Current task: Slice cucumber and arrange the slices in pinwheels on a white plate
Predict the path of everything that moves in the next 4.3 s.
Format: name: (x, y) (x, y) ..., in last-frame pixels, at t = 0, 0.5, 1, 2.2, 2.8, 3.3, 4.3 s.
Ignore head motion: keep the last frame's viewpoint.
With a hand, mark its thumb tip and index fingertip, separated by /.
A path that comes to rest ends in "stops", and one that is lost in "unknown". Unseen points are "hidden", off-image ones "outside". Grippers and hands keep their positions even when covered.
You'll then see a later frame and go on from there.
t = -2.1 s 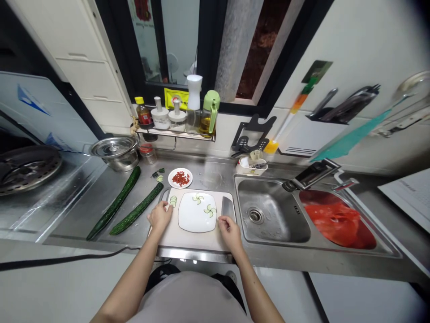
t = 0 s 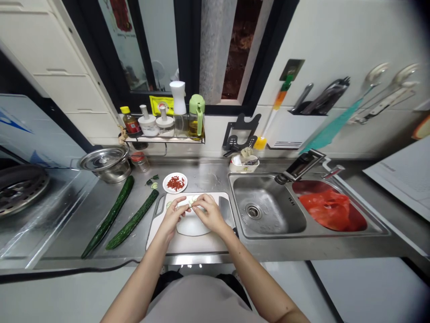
thin cucumber slice: (189, 205) (190, 206) (190, 210) (193, 222) (193, 225) stops
left hand: (189, 203)/(186, 197) (191, 207)/(185, 195) (191, 209)/(185, 196) (190, 224)/(193, 217) (191, 225)/(193, 222) (191, 225)/(193, 223) (169, 208)/(166, 205)
right hand: (194, 207)/(191, 207) (194, 208)/(192, 211) (194, 210)/(194, 213) (197, 224)/(197, 227) (197, 228)/(195, 230) stops

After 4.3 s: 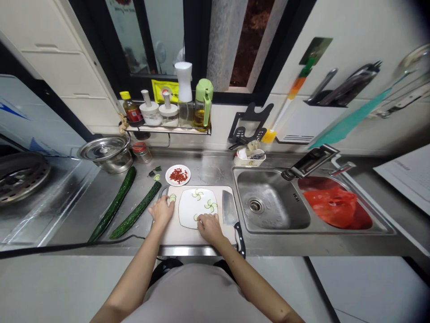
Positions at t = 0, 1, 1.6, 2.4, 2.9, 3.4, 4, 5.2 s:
thin cucumber slice: (171, 200) (172, 200) (173, 203) (191, 205) (191, 206) (192, 205) (195, 203) (195, 218)
left hand: (172, 201)/(168, 198) (169, 201)/(170, 197) (172, 202)/(172, 199) (189, 202)/(189, 200) (192, 206)/(190, 197) (194, 207)/(190, 196) (196, 206)/(193, 198) (193, 218)/(191, 215)
right hand: (200, 221)/(198, 222) (202, 214)/(199, 214) (201, 212)/(198, 213) (194, 204)/(194, 206) (195, 207)/(195, 209) (196, 207)/(195, 210) (198, 206)/(198, 210) (200, 216)/(199, 218)

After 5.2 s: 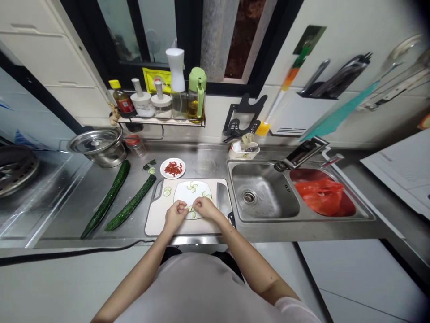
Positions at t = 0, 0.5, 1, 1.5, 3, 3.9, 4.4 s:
left hand: (188, 209)/(186, 206) (187, 212)/(188, 211) (190, 210)/(189, 211) (191, 209)/(190, 211) (192, 207)/(192, 211) (166, 193)/(165, 191) unknown
right hand: (195, 207)/(194, 208) (195, 206)/(193, 208) (194, 207)/(195, 208) (195, 208)/(195, 208) (201, 206)/(200, 208) (203, 203)/(200, 205) (199, 198)/(196, 199)

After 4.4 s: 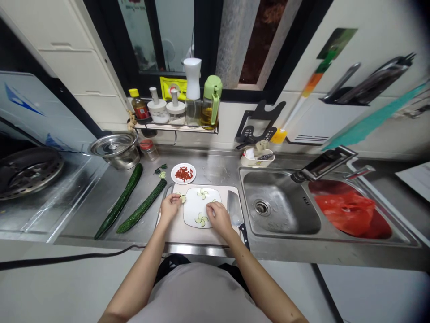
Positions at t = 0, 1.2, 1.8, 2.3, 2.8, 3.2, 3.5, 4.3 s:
right hand: (209, 207)/(205, 208) (197, 201)/(195, 203) (196, 200)/(195, 204) (196, 202)/(194, 203) (193, 204)/(192, 205) stops

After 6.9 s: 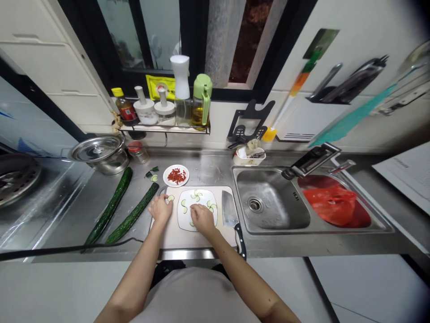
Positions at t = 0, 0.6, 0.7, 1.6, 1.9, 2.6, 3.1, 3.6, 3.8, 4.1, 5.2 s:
thin cucumber slice: (170, 197) (186, 200) (187, 201) (188, 198) (187, 198) (186, 200) (187, 199) (184, 201) (184, 204) stops
left hand: (171, 200)/(168, 197) (184, 198)/(183, 196) (187, 199)/(185, 196) (188, 198)/(185, 189) (189, 201)/(183, 188) (189, 200)/(183, 188) (189, 200)/(186, 191) (182, 199)/(180, 199) (180, 204)/(179, 205) stops
right hand: (193, 209)/(190, 209) (193, 198)/(191, 195) (190, 198)/(189, 197) (190, 201)/(191, 203) (190, 202)/(190, 204) (190, 200)/(189, 204) (190, 201)/(190, 203) (188, 199)/(188, 200) (187, 202)/(187, 202) stops

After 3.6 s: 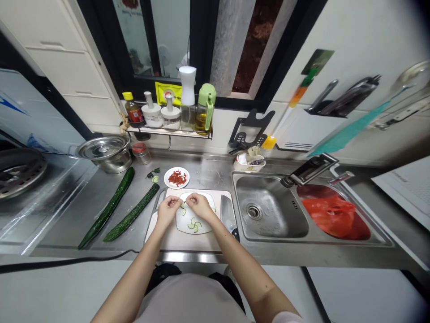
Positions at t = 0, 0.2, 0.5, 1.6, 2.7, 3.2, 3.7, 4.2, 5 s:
left hand: (182, 200)/(180, 200) (180, 205)/(179, 206) (179, 207)/(178, 209) (180, 207)/(180, 209) (181, 207)/(181, 209) (181, 207)/(181, 209) (181, 207)/(181, 209) (172, 211)/(173, 208) (176, 217)/(179, 216)
right hand: (187, 201)/(187, 202) (187, 204)/(186, 204) (186, 205)/(186, 205) (186, 205)/(186, 205) (189, 206)/(187, 207) (187, 212)/(184, 210) (188, 213)/(185, 206) (222, 218)/(218, 214) (196, 181)/(194, 182)

